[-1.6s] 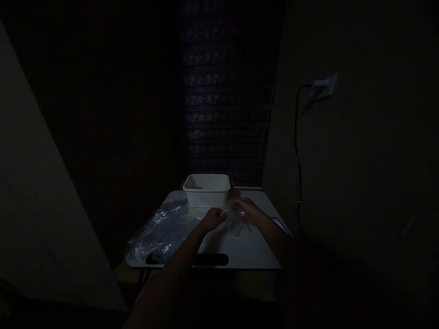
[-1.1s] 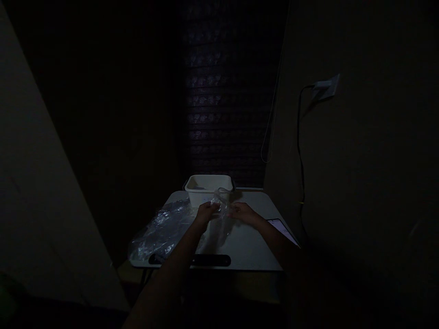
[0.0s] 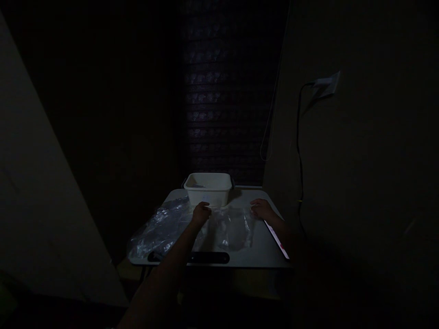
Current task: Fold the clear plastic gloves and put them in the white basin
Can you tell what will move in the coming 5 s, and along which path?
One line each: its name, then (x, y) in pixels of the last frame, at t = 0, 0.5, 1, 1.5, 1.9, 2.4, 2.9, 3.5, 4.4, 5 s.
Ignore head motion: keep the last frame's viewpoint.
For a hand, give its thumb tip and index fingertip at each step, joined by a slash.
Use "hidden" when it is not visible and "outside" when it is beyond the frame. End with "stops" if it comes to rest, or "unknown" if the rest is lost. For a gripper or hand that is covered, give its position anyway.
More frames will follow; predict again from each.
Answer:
clear plastic glove: (230, 227) (233, 232) (236, 233) (234, 235) (236, 233) (235, 233) (235, 234) (234, 236) (239, 242) (240, 243)
left hand: (212, 211)/(210, 206) (215, 228)/(217, 226) (242, 259)/(241, 245) (224, 248)/(222, 243) (228, 248)/(228, 248) (238, 261)/(235, 240) (238, 250)/(231, 242) (227, 240)/(224, 232) (238, 257)/(234, 240) (238, 258)/(234, 240)
right hand: (252, 209)/(249, 205) (255, 217)/(250, 213) (256, 226)/(250, 227) (253, 244)/(246, 242) (252, 241)/(245, 239) (253, 239)/(244, 233) (251, 236)/(242, 227) (244, 229)/(242, 229) (235, 231)/(234, 228) (234, 227)/(230, 223)

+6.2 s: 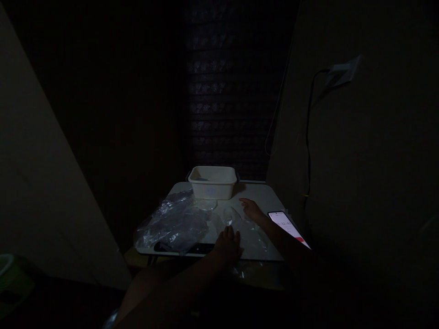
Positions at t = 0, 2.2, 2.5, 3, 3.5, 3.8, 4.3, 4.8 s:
clear plastic glove: (244, 234) (242, 226) (241, 227) (240, 228) (239, 227) stops
left hand: (243, 250)/(239, 232) (257, 260)/(256, 255) (259, 264)/(257, 258) (261, 282)/(256, 275) (263, 268)/(258, 265) (246, 239)/(247, 234) (257, 246)/(251, 226) (257, 243)/(249, 223)
right hand: (245, 210)/(239, 201) (266, 216)/(264, 216) (266, 215)/(264, 216) (251, 213)/(250, 212) (250, 209)/(250, 210) (260, 221)/(258, 220) unknown

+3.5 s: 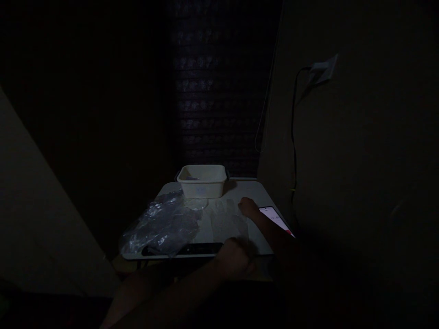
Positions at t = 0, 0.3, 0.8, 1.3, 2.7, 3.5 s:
left hand: (253, 263)/(248, 261) (237, 236)/(237, 231) (247, 242)/(241, 223) (247, 239)/(239, 221) (247, 238)/(242, 222) (247, 234)/(242, 222)
right hand: (240, 207)/(241, 207) (250, 218)/(249, 216) unknown

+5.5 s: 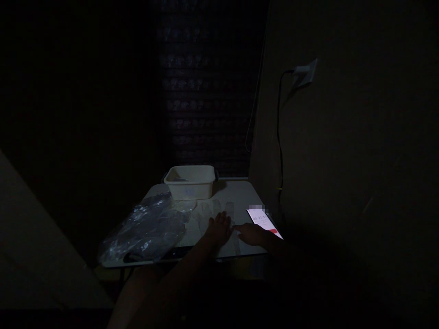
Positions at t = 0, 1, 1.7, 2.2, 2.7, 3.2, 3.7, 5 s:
clear plastic glove: (219, 223) (217, 225) (218, 224) (217, 224) (217, 225) (219, 220) (219, 211) (218, 218)
left hand: (231, 229)/(230, 218) (193, 199)/(189, 198) (203, 231)/(207, 218) (200, 246)/(206, 228) (208, 246)/(211, 244) (205, 220)/(209, 223) (209, 225)/(207, 215) (205, 222)/(201, 226)
right hand: (240, 237)/(232, 229) (239, 239)/(232, 230) (233, 225)/(224, 217) (230, 222)/(220, 211) (236, 221)/(227, 211) (243, 238)/(229, 224) (232, 218)/(232, 222) (229, 218)/(230, 222)

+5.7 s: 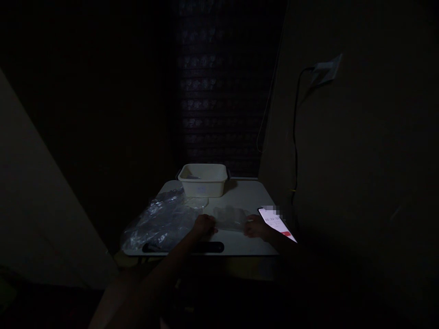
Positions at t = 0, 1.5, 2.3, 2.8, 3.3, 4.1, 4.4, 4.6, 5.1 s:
left hand: (216, 223)/(214, 222) (230, 230)/(224, 217) (228, 226)/(224, 215) (226, 222)/(218, 212) (227, 223)/(224, 213) (226, 225)/(220, 214) stops
right hand: (246, 226)/(244, 220) (233, 230)/(234, 218) (234, 225)/(235, 214) (237, 222)/(240, 212) (234, 223)/(234, 212) stops

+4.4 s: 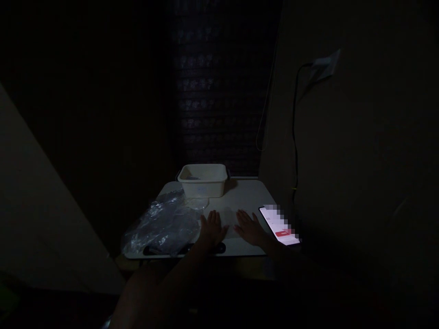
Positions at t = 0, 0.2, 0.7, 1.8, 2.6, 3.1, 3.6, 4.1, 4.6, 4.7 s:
clear plastic glove: (229, 220) (231, 220) (230, 221) (229, 222) (232, 205) (226, 212) (228, 213) (228, 206) (231, 213) (232, 214)
left hand: (227, 226)/(219, 214) (227, 225)/(221, 213) (227, 225)/(221, 214) (236, 242)/(236, 243) (222, 197)/(225, 198) (215, 199)/(219, 204) (218, 208)/(220, 206) (215, 209)/(218, 204) (216, 207)/(216, 206) (217, 212)/(215, 206)
right hand: (235, 227)/(235, 215) (237, 224)/(237, 213) (236, 224)/(236, 212) (241, 214)/(241, 204) (260, 194)/(244, 197) (239, 207)/(238, 206) (240, 209)/(239, 206) (243, 206)/(240, 201) stops

